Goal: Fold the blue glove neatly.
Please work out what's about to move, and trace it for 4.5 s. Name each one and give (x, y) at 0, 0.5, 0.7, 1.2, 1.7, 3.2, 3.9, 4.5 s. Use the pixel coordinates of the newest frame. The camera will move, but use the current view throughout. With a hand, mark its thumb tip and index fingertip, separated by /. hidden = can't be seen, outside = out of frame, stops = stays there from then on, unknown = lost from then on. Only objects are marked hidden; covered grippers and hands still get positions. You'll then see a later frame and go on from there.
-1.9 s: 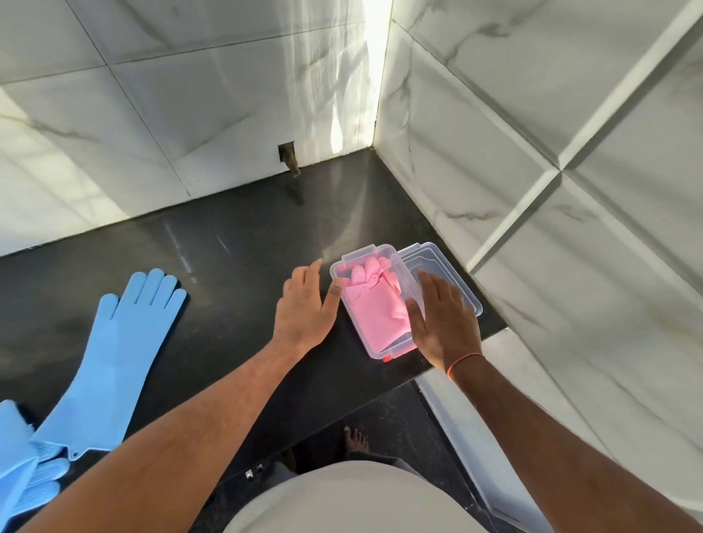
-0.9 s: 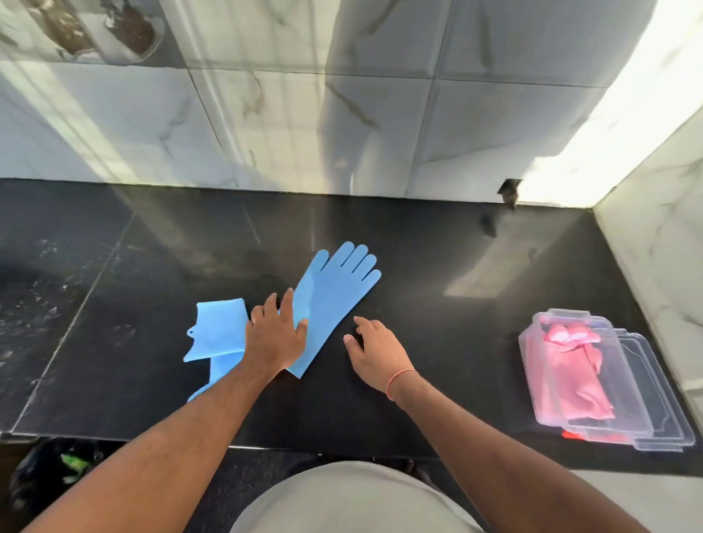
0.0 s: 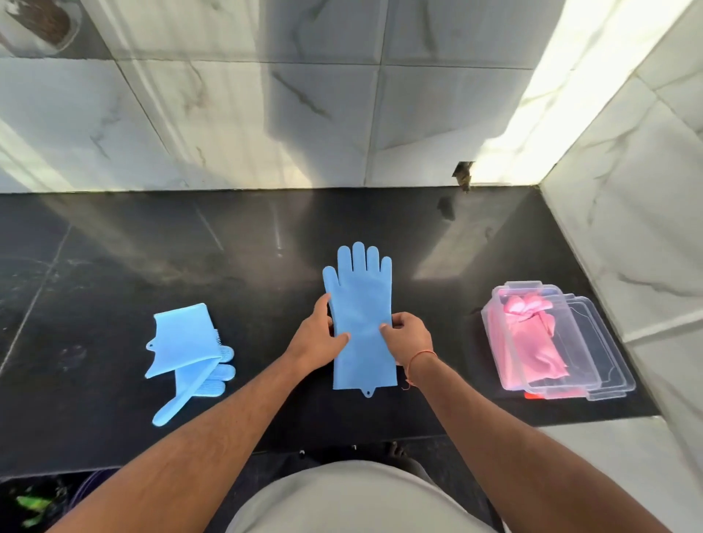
blue silicone glove: (362, 321) (435, 306) (436, 320) (399, 333) (358, 354) (353, 345) stops
blue silicone glove: (189, 357) (189, 357) (189, 357) (189, 357) (189, 357) (181, 344) (283, 276) (406, 281)
left hand: (347, 333)/(328, 293) (446, 288)/(434, 303) (429, 294)/(430, 302) (384, 289)/(391, 292) (354, 315)/(336, 273) (198, 361)/(182, 337) (262, 283)/(267, 267) (394, 315)/(358, 278)
right hand: (385, 325)/(384, 323) (445, 325)/(437, 320) (427, 346)/(418, 338) (403, 341)/(405, 334) (375, 369)/(382, 365) (226, 367)/(224, 339) (314, 291)/(301, 329) (413, 273)/(418, 260)

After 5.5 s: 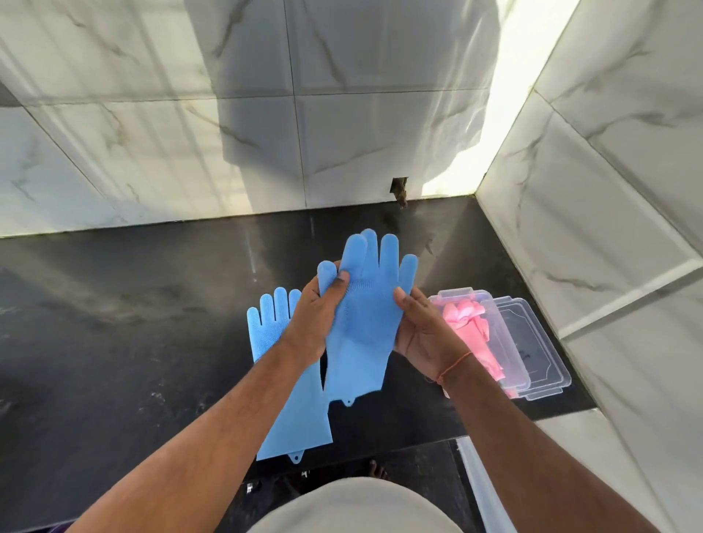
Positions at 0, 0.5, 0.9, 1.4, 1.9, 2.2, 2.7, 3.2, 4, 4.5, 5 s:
blue silicone glove: (362, 319) (380, 350) (378, 363) (374, 356) (375, 371) (379, 370) (339, 341) (287, 365) (286, 371) (286, 372) (281, 375)
left hand: (348, 271)/(357, 265) (359, 303)/(352, 290) (373, 370)/(370, 330) (370, 363)/(364, 323) (395, 321)/(385, 306) (400, 318)/(389, 291) (326, 302)/(336, 305) (248, 327)/(248, 338) (249, 334)/(240, 340) (245, 339)/(249, 330) (262, 486)/(285, 413)
right hand: (389, 289)/(374, 280) (386, 344)/(392, 319) (393, 361)/(393, 335) (389, 348)/(392, 326) (393, 392)/(415, 364) (396, 404)/(414, 381) (349, 401)/(338, 371) (286, 435)/(271, 411) (270, 456)/(255, 434) (262, 460)/(252, 426) (321, 481)/(292, 419)

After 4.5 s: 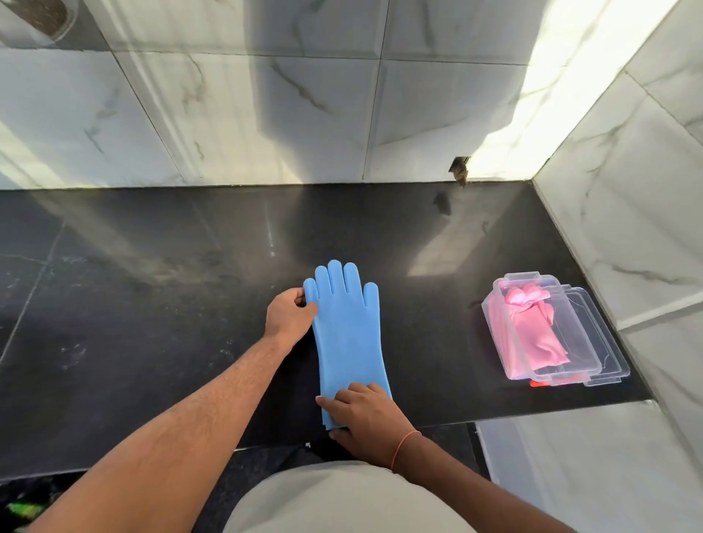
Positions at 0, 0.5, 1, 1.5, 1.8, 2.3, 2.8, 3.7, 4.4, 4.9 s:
blue silicone glove: hidden hidden hidden hidden hidden hidden (372, 357) (373, 331) (410, 309) (521, 311)
blue silicone glove: (349, 341) (347, 343) (347, 343) (349, 347) (350, 347) (359, 345) (356, 311) (360, 292) (390, 265) (497, 262)
left hand: (310, 306)/(312, 298) (331, 445)/(353, 379) (337, 445)/(349, 398) (326, 423)/(340, 405) (323, 415)/(340, 402) (329, 416)/(356, 380) (351, 349)/(341, 355) (357, 334)/(331, 324) (399, 303)/(385, 288) (507, 298)/(491, 284)
right hand: (333, 420)/(320, 388) (386, 446)/(358, 385) (380, 418)/(369, 388) (392, 423)/(379, 407) (397, 411)/(383, 400) (401, 378)/(388, 374) (391, 336)/(389, 334) (384, 328)/(413, 315) (417, 299)/(421, 293) (534, 298)/(539, 289)

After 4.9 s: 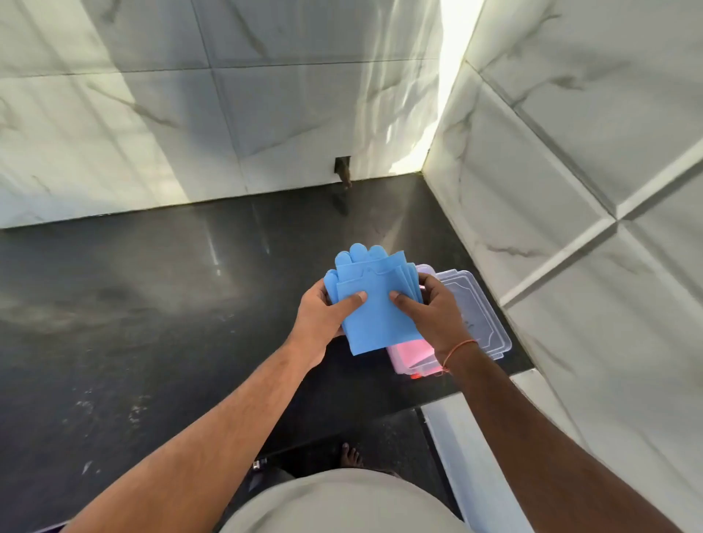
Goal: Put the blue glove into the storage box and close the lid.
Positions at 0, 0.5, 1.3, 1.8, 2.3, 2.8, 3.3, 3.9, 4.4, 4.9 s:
blue silicone glove: (376, 308) (420, 316) (415, 320) (406, 321) (349, 300) (290, 305) (320, 300) (287, 305) stops
blue silicone glove: (361, 259) (406, 272) hidden hidden hidden hidden hidden hidden hidden hidden
clear plastic storage box with red latches: (420, 335) (420, 335) (420, 335) (416, 320) (351, 299) (290, 309) stops
clear plastic box lid: (475, 315) (475, 315) (475, 315) (475, 315) (475, 315) (475, 315) (475, 315) (475, 315) (462, 311) (378, 240)
left hand: (364, 296)/(354, 283) (411, 303)/(386, 283) (397, 294)/(434, 291) (400, 317)/(422, 301) (339, 302)/(343, 284) (305, 325)/(276, 296) (321, 301)/(307, 280) (429, 292)/(426, 268) (405, 288)/(410, 290) (325, 222)/(324, 215)
right hand: (392, 292)/(401, 281) (432, 306)/(442, 295) (414, 325)/(437, 301) (403, 318)/(423, 297) (370, 312)/(353, 294) (311, 311)/(287, 297) (360, 309)/(352, 289) (488, 356)/(508, 343) (484, 353)/(487, 346) (415, 274)/(415, 272)

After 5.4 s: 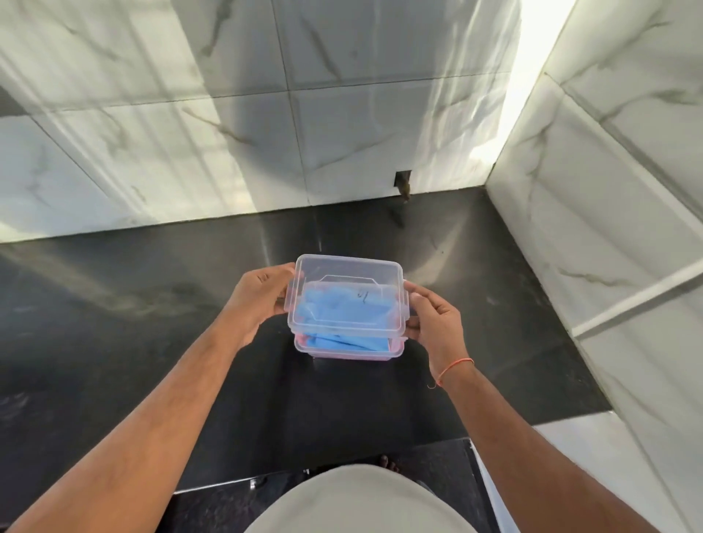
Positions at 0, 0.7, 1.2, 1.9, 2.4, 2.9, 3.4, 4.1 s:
clear plastic storage box with red latches: (349, 330) (349, 330) (348, 326) (346, 324) (343, 325) (328, 333) (278, 333) (278, 333)
clear plastic box lid: (347, 296) (348, 314) (352, 317) (352, 316) (350, 319) (343, 323) (315, 339) (311, 313)
left hand: (296, 273)/(309, 271) (311, 307)/(299, 283) (315, 311)/(313, 317) (315, 309)/(315, 311) (309, 309)/(289, 292) (297, 315)/(279, 298) (273, 338)/(253, 306) (303, 314)/(293, 280)
right hand: (412, 297)/(401, 289) (395, 308)/(403, 299) (397, 317)/(403, 312) (387, 316)/(392, 327) (395, 310)/(394, 310) (390, 313)/(406, 299) (359, 327)/(374, 291) (319, 310)/(327, 279)

